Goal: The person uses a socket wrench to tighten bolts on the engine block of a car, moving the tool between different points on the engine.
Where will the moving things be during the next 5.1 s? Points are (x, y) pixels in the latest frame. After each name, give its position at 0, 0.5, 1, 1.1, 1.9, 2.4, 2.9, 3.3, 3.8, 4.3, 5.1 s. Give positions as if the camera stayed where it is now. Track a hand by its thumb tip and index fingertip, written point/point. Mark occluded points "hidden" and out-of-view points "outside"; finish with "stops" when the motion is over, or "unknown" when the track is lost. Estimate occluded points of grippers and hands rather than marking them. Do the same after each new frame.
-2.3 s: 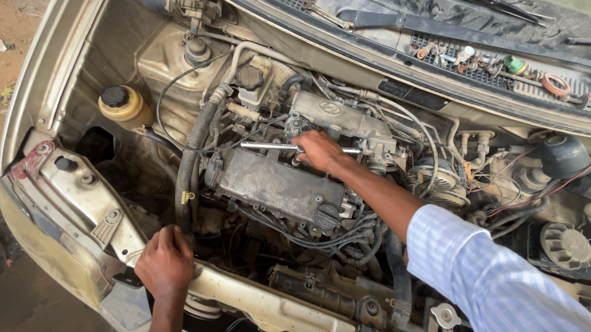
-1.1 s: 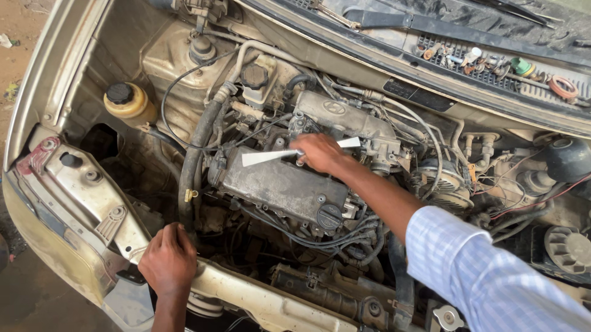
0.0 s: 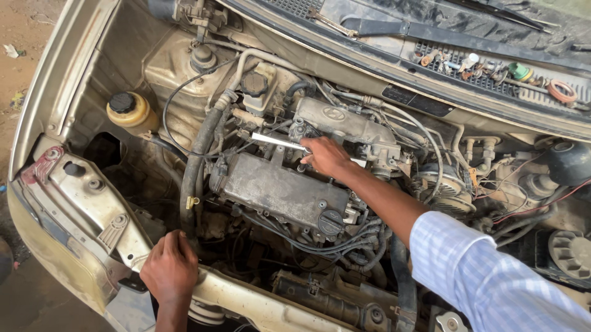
right hand: (309, 156)/(303, 150) (300, 161)/(295, 152) (298, 156)/(300, 150) (300, 158)/(304, 150) (297, 154)/(313, 162) (306, 155)/(310, 159) (302, 153)/(313, 165) (302, 154)/(312, 165) (300, 158)/(309, 169) (298, 162)/(306, 175) (301, 163)/(308, 174)

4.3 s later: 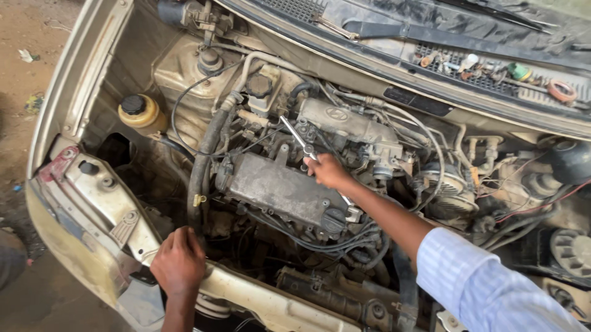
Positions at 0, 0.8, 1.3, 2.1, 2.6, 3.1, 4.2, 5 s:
right hand: (303, 161)/(311, 174) (306, 162)/(313, 173) (310, 165)/(319, 170) (312, 166)/(320, 171) (316, 167)/(323, 171) (309, 155)/(321, 148) (321, 152)/(309, 145) (307, 154)/(316, 148)

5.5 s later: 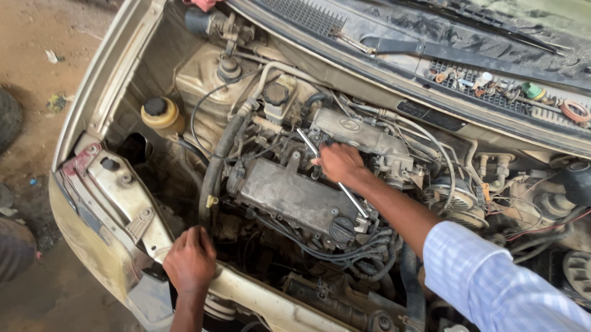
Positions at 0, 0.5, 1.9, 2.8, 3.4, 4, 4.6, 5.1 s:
chrome T-handle socket wrench: (324, 163) (325, 163) (324, 160) (321, 161) (321, 156) (286, 135) (286, 124) (282, 148)
right hand: (314, 161)/(327, 158) (317, 160)/(330, 158) (329, 161)/(327, 153) (312, 160)/(323, 158) (313, 156)/(316, 148) (275, 139)/(281, 131) (274, 121)/(280, 119) (272, 158)/(274, 152)

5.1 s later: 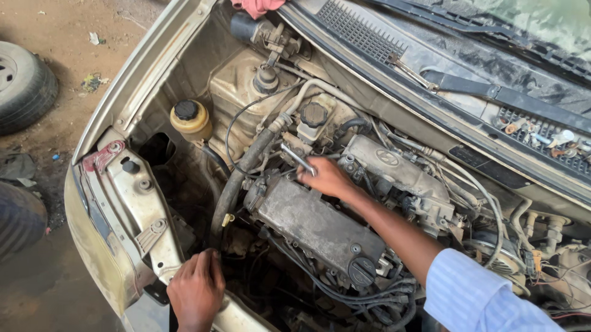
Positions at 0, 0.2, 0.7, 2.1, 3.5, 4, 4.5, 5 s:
chrome T-handle socket wrench: (313, 172) (306, 180) (313, 167) (291, 154) (297, 148) (293, 149) (294, 148) (295, 155)
right hand: (300, 180)/(304, 174) (297, 189)/(294, 184) (304, 172)/(306, 165) (282, 166)/(278, 169) (289, 164)/(287, 164) (282, 163)/(282, 163) (282, 162)/(281, 161) (280, 165)/(278, 166)

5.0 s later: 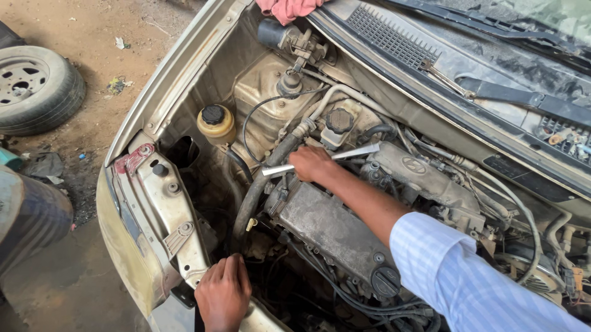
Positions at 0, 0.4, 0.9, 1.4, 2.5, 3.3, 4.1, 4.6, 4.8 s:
left hand: (238, 257)/(236, 259) (241, 259)/(237, 260) (245, 258)/(239, 268) (246, 261)/(238, 276) stops

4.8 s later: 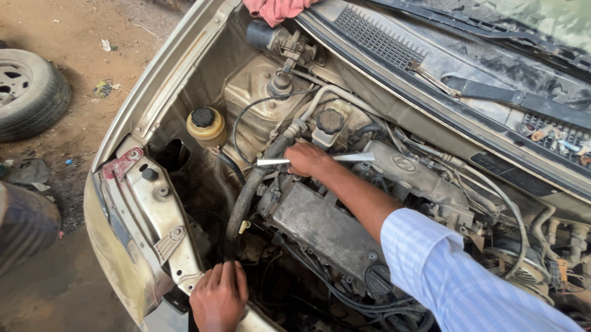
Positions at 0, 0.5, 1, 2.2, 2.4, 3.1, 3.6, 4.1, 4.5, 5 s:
chrome T-handle socket wrench: (314, 160) (311, 157) (309, 162) (306, 160) (299, 170) (307, 164) (316, 165) (318, 166) stops
right hand: (291, 172)/(293, 169) (294, 171)/(292, 169) (291, 171)/(288, 171) (288, 171)/(288, 173) (280, 177)/(280, 179) (288, 178)/(288, 176) (289, 173)/(291, 167) (292, 182)/(294, 176) (296, 183)/(298, 177) (292, 185)/(297, 180)

